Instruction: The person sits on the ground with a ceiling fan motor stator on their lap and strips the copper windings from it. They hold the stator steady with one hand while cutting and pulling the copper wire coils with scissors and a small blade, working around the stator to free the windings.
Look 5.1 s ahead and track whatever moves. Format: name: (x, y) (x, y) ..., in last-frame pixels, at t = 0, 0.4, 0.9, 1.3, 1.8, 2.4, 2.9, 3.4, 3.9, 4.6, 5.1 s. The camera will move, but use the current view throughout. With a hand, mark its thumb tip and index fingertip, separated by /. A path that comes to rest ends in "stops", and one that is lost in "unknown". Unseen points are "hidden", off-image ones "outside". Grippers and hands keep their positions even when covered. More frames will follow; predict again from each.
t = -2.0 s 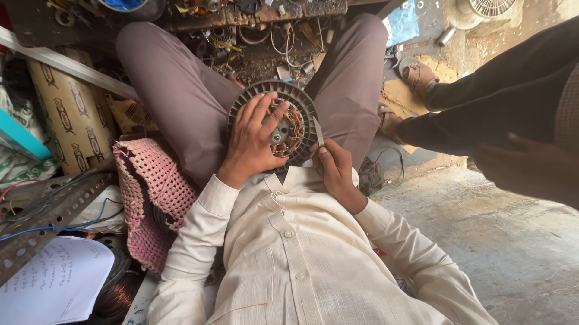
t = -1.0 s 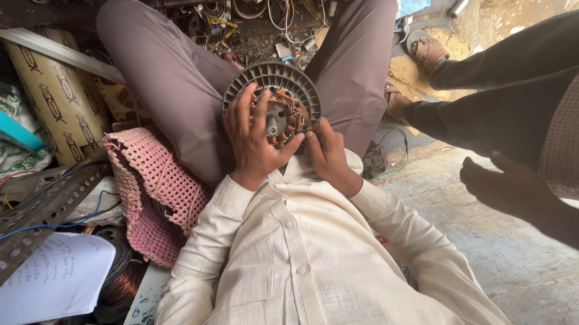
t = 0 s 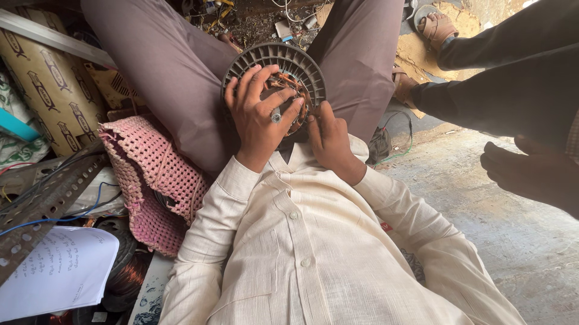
fan motor stator with copper windings: (278, 104) (278, 101) (284, 100) (286, 97) (285, 95) stops
small metal scissor blade: (311, 110) (320, 109) (319, 106) (320, 103) (324, 108) (321, 100) (322, 98) (330, 107) (322, 101) (321, 100) (321, 107)
left hand: (300, 101)/(292, 95) (301, 98)/(293, 91) (306, 96)/(299, 90) (308, 93)/(300, 87) (309, 90)/(301, 83) (309, 91)/(301, 84) (312, 87)/(304, 79) (311, 87)/(302, 82) (308, 89)/(298, 86) stops
right hand: (310, 117)/(313, 116) (321, 123)/(325, 123) (317, 113)/(323, 116) (319, 109)/(324, 113) (323, 121)/(327, 119) (321, 111)/(324, 117) (321, 107)/(324, 113) (330, 118)/(329, 126) (323, 110)/(327, 121) (322, 110)/(324, 112) (322, 119)/(323, 123)

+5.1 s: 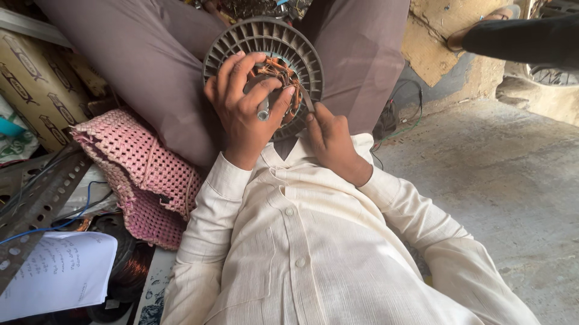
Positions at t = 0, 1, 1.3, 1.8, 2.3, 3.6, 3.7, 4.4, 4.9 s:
fan motor stator with copper windings: (267, 91) (267, 87) (267, 90) (266, 91) (264, 89) (263, 95) (262, 95) (259, 96) (257, 101)
small metal scissor blade: (308, 102) (307, 97) (306, 98) (306, 98) (314, 109) (303, 97) (305, 102) (300, 107) (294, 114)
left hand: (291, 88)/(277, 87) (290, 87)/(276, 84) (289, 87)/(276, 85) (289, 88)/(276, 87) (289, 89)/(274, 89) (286, 95)/(273, 93) (287, 93)/(273, 94) (284, 98)/(270, 95) (282, 103)/(269, 101)
right hand: (309, 116)/(311, 120) (310, 106)/(307, 125) (306, 107)/(306, 121) (306, 107)/(310, 114) (311, 121)/(316, 122) (303, 113)/(308, 118) (302, 114)/(305, 119) (298, 119)/(298, 133) (296, 126)/(296, 145)

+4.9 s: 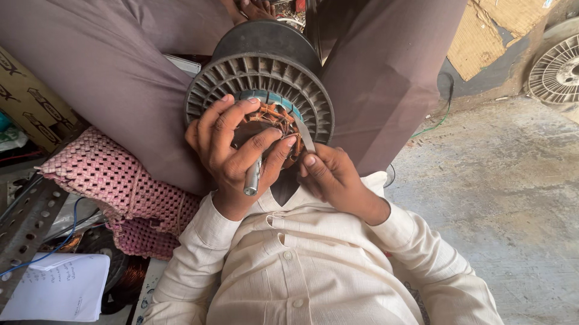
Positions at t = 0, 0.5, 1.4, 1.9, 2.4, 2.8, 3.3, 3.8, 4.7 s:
small metal scissor blade: (307, 140) (321, 156) (322, 154) (318, 150) (316, 137) (316, 135) (313, 139) (313, 136) (327, 120)
right hand: (308, 156)/(306, 175) (328, 169)/(320, 166) (328, 164)/(310, 160) (319, 157)/(316, 166) (316, 145)/(320, 153) (316, 147)/(324, 152) (312, 152)/(320, 152) (314, 149)/(323, 151) (330, 140)/(333, 117)

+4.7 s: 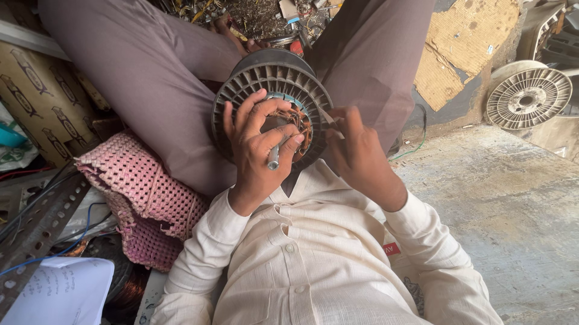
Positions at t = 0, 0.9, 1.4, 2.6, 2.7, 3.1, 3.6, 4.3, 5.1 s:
small metal scissor blade: (329, 120) (319, 141) (318, 139) (304, 139) (320, 137) (315, 136) (321, 133) (324, 136) (334, 138)
right hand: (332, 137)/(334, 117) (322, 147)/(322, 147) (321, 145)/(323, 147) (317, 164)/(314, 147) (319, 158)/(321, 149) (321, 142)/(319, 142) (327, 138)/(323, 132) (333, 139)/(328, 136) (333, 152)/(334, 150)

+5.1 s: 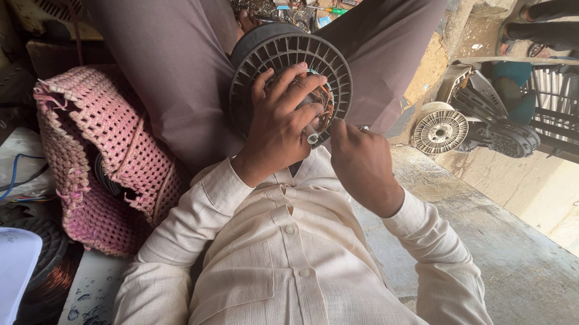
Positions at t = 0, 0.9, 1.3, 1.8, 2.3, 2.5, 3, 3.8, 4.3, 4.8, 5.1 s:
small metal scissor blade: (342, 126) (330, 126) (342, 120) (340, 111) (338, 103) (340, 106) (341, 109) (344, 117) (340, 114) (368, 120) (350, 136)
left hand: (311, 117)/(316, 116) (319, 114)/(318, 113) (311, 118)/(316, 104) (308, 126)/(314, 114) (308, 149)/(333, 74) (310, 151)/(324, 73) (318, 142)/(324, 72) (306, 143)/(327, 76) (315, 148)/(318, 136) (323, 134)/(325, 133) (325, 146)/(320, 140)
right hand: (337, 139)/(342, 137) (331, 129)/(329, 124) (347, 130)/(344, 114) (351, 125)/(357, 95) (320, 127)/(325, 118) (330, 128)/(331, 124) (334, 127)/(332, 130) (369, 115)/(368, 107) (340, 135)/(349, 119) (356, 129)/(362, 124) (352, 142)/(351, 137)

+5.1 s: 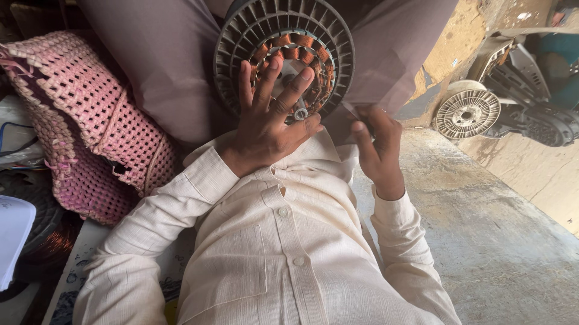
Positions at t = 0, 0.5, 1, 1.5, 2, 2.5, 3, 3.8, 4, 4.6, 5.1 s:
small metal scissor blade: (354, 114) (340, 120) (319, 121) (317, 119) (315, 123) (315, 121) (314, 119) (312, 118) (316, 114) stops
left hand: (324, 124)/(318, 117) (303, 117)/(301, 110) (304, 122)/(305, 116) (309, 122)/(304, 121) (313, 118)/(311, 118) (311, 120)/(309, 113) (309, 122)/(305, 120) (305, 122)/(301, 121) stops
right hand: (356, 121)/(356, 114) (344, 129)/(345, 125) (325, 135)/(320, 132) (324, 131)/(317, 132) (323, 134)/(318, 132) (325, 137)/(321, 127) (323, 138)/(323, 127) stops

